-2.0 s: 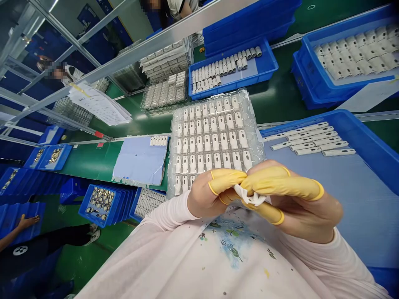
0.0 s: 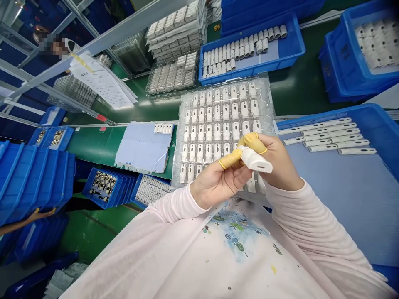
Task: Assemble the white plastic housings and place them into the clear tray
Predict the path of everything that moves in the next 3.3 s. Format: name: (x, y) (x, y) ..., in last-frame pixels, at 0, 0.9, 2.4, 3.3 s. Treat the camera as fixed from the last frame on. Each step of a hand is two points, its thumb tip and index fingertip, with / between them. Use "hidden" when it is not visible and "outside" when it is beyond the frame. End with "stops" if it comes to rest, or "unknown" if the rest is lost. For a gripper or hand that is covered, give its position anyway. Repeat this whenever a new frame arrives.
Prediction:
clear tray filled with white housings: (223, 133) (223, 151) (222, 137) (226, 138)
left hand: (237, 152)/(244, 151) (190, 183)/(186, 170) (181, 166)/(173, 154) (224, 169)/(233, 155)
right hand: (235, 136)/(243, 151) (190, 95)/(193, 95) (240, 231)/(239, 228) (246, 244)/(244, 242)

